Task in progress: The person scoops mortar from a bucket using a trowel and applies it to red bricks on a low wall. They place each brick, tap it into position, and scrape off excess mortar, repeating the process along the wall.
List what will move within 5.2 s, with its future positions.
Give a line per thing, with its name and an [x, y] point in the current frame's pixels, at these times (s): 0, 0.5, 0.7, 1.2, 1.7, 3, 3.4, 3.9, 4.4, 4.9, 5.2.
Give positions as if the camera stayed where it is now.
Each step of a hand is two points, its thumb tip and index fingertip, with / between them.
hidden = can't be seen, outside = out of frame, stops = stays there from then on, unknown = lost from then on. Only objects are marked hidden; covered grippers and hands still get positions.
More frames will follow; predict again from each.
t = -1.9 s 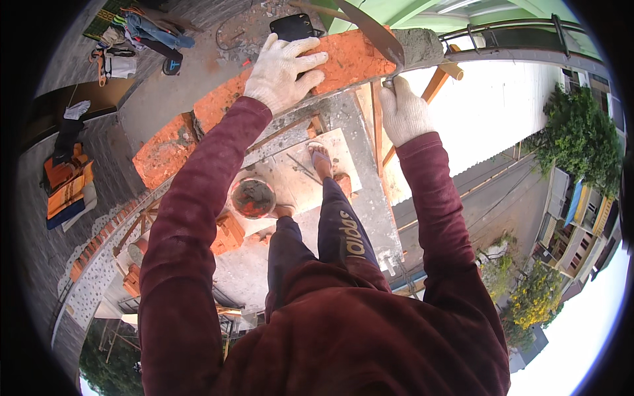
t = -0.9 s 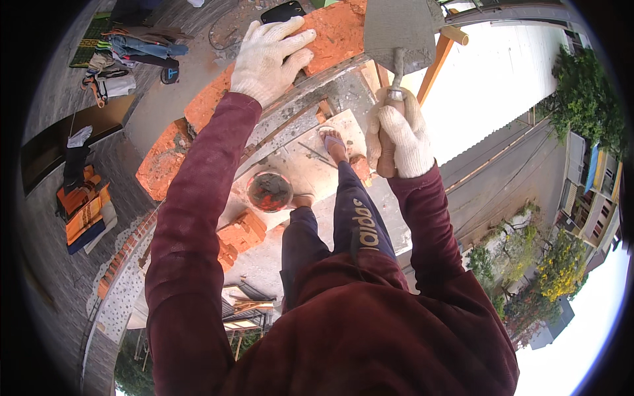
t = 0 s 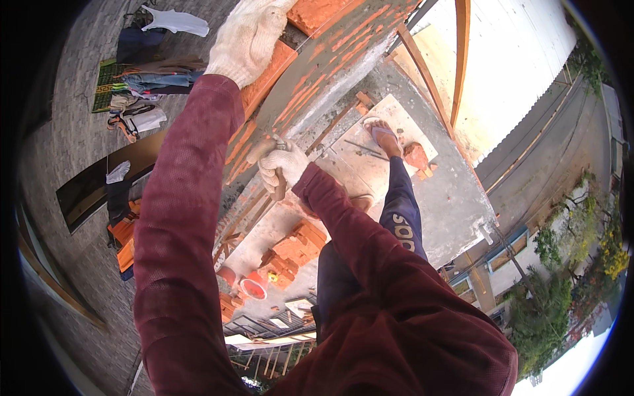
steel trowel with wooden handle: [269, 147] [480, 36] outside outside [220, 34] [225, 140] [249, 132] outside outside outside outside
left hand: [279, 14]/outside [349, 56]/[330, 14] [370, 49]/[339, 11] [376, 47]/[344, 10] [376, 46]/[347, 11] [340, 263]/[336, 254] [298, 262]/[294, 248] [333, 48]/[306, 6] [339, 50]/[301, 7] [336, 52]/[303, 4] [330, 54]/[301, 7]
right hand: [263, 159]/[259, 161] [478, 102]/[472, 74] outside outside [254, 4]/outside [245, 152]/[270, 163] [297, 179]/[304, 152] [358, 26]/[366, 2] [352, 27]/[366, 12] outside outside

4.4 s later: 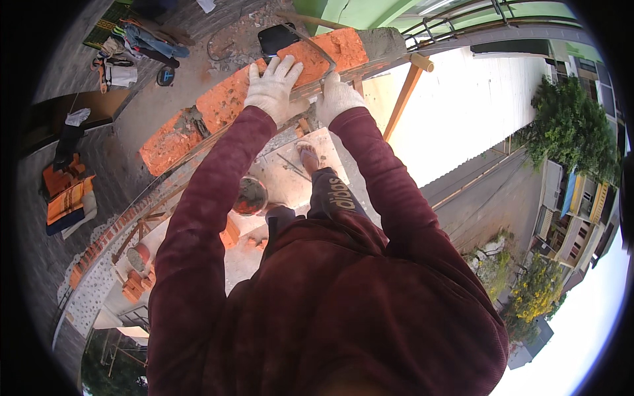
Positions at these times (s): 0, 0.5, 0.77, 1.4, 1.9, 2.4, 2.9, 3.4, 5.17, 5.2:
steel trowel with wooden handle: [324, 57] [356, 49] [342, 49] [241, 121] [216, 179] [373, 92] [368, 85] [383, 59] [200, 207] [208, 202]
whole red brick: [230, 233] [230, 233] [230, 233] [230, 233] [230, 233] [230, 233] [230, 233] [230, 233] [251, 254] [249, 252]
left hand: [305, 101]/[297, 64] [302, 101]/[299, 63] [299, 101]/[297, 64] [254, 251]/[249, 246] [250, 242]/[248, 237] [252, 263]/[252, 259] [238, 250]/[237, 246] [271, 256]/[271, 253] [192, 265]/[238, 276] [191, 263]/[240, 275]
right hand: [319, 93]/[331, 85] [346, 77]/[360, 75] [337, 78]/[350, 76] [250, 134]/[256, 144] [227, 186]/[232, 171] [369, 108]/[374, 98] [369, 93]/[374, 85] [386, 85]/[387, 72] [239, 258]/[223, 217] [242, 258]/[228, 216]

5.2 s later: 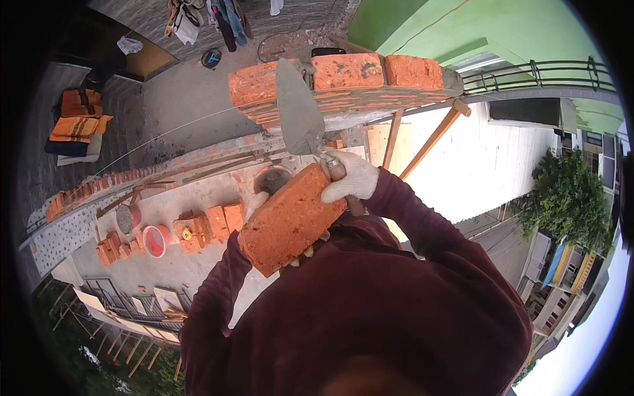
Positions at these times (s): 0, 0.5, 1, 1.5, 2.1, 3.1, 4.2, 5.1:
steel trowel with wooden handle: [309, 134] [455, 118] [394, 127] [351, 189] [325, 213] [311, 188] [378, 149] [272, 189]
whole red brick: [292, 219] [360, 156] [365, 178] [247, 224] [222, 219] hidden [223, 211] [223, 211]
left hand: [265, 185]/[320, 215] [401, 119]/[394, 90] [356, 202]/[368, 154] [259, 225]/[231, 226] [230, 221]/[214, 230] [294, 195]/[294, 194] [315, 240]/[313, 239] [266, 211]/[283, 214]
right hand: [324, 200]/[315, 159] [426, 173]/[429, 150] [383, 167]/[391, 165] [356, 201]/[361, 204] [326, 229]/[333, 230] [303, 197]/[305, 198] [378, 163]/[382, 155] [289, 217]/[294, 208]

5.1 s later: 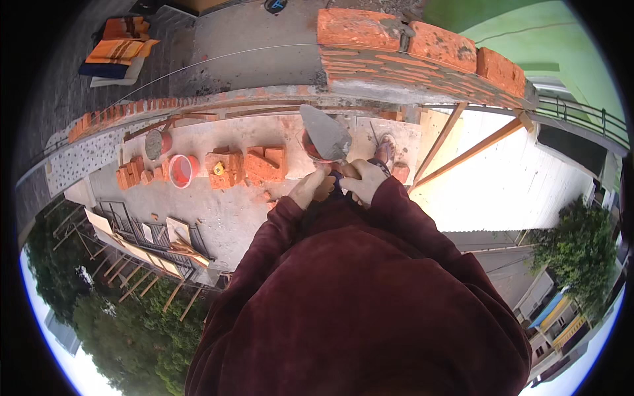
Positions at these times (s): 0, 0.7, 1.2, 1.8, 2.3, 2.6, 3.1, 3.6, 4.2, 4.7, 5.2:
steel trowel with wooden handle: [333, 147] [318, 167] [318, 179] [374, 122] [312, 115] [246, 168] [203, 212] [137, 203] [215, 308] [209, 340] [195, 359]
broken half red brick: [400, 172] [400, 172] [400, 174] [416, 181] [375, 152] [311, 143] [236, 165] [212, 232] [250, 297] [257, 311] [267, 312]
left hand: [320, 168]/[334, 176] [315, 181]/[318, 189] [311, 179]/[318, 190] [370, 164]/[378, 153] [332, 140]/[349, 130] [270, 154]/[285, 132] [215, 203]/[228, 173] [219, 239]/[217, 222] [255, 302]/[247, 290] [267, 313]/[258, 305] [278, 313]/[269, 305]
right hand: [346, 181]/[350, 172] [388, 195]/[405, 193] [392, 175]/[405, 175] [429, 163]/[409, 154] [364, 95]/[343, 109] [346, 94]/[347, 90] [242, 213]/[226, 191] [208, 225]/[191, 208] [235, 289]/[217, 288] [231, 318]/[216, 321] [226, 339]/[217, 335]

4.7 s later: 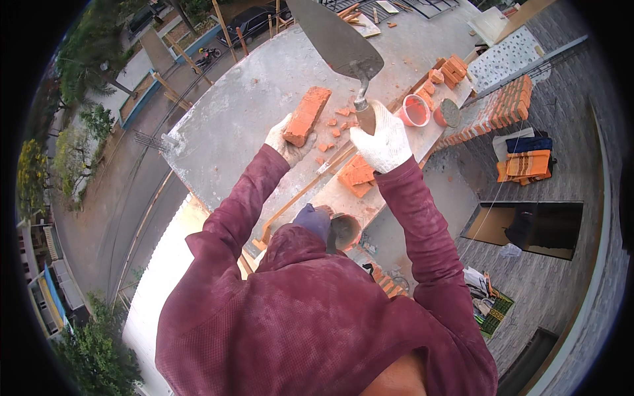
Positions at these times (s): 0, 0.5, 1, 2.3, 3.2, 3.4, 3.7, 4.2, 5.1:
steel trowel with wooden handle: [359, 67] [376, 37] [400, 27] [343, 76] [402, 130] [452, 167] [467, 252] [416, 337] [249, 281]
broken half red brick: [306, 116] [292, 120] [285, 122] [298, 137] [327, 139] [379, 164] [420, 226] [421, 247] [370, 340]
left hand: [288, 113]/[303, 114] [275, 120]/[290, 119] [269, 123]/[288, 120] [281, 132]/[295, 134] [312, 135]/[312, 121] [372, 164]/[370, 136] [400, 241]/[427, 196] [436, 229]/[423, 256] [362, 336]/[384, 346]
right hand: [357, 125]/[367, 105] [354, 104]/[363, 93] [360, 94]/[366, 85] [347, 135]/[351, 126] [374, 179]/[376, 169] [406, 186]/[414, 169] [426, 240]/[434, 231] [394, 314]/[397, 311] [253, 267]/[246, 260]

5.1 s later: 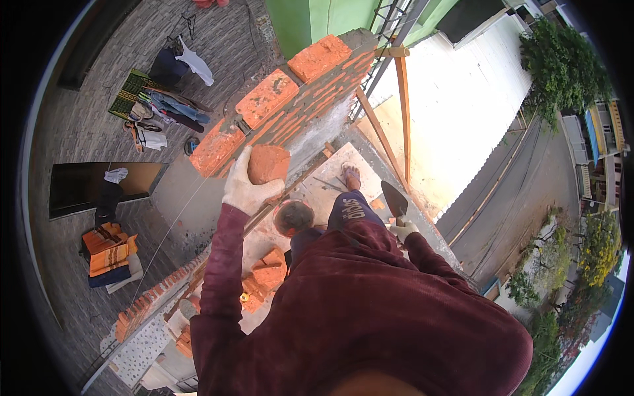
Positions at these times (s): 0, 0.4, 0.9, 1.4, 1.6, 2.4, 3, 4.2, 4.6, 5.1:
steel trowel with wooden handle: [398, 208] [409, 205] [410, 235] [405, 204] [404, 206] [393, 15] [388, 15] [381, 27] [381, 27] [398, 33]
broken half red brick: [268, 164] [362, 28] [366, 29] stops
left hand: [280, 182]/[249, 146] [362, 48]/[344, 14] [366, 44]/[353, 15] [367, 50]/[355, 21] [368, 50]/[355, 21] [360, 40]/[341, 28] [365, 37]/[345, 30] [363, 37]/[346, 25] [364, 39]/[345, 25] [355, 33]/[346, 18]
right hand: [390, 227]/[395, 232] [398, 224]/[401, 228] [400, 250]/[402, 255] [398, 222]/[399, 229] [397, 222]/[399, 229] [385, 34]/[392, 26] [387, 30]/[389, 24] [388, 33]/[388, 29] [384, 40]/[386, 37] [396, 60]/[399, 52]

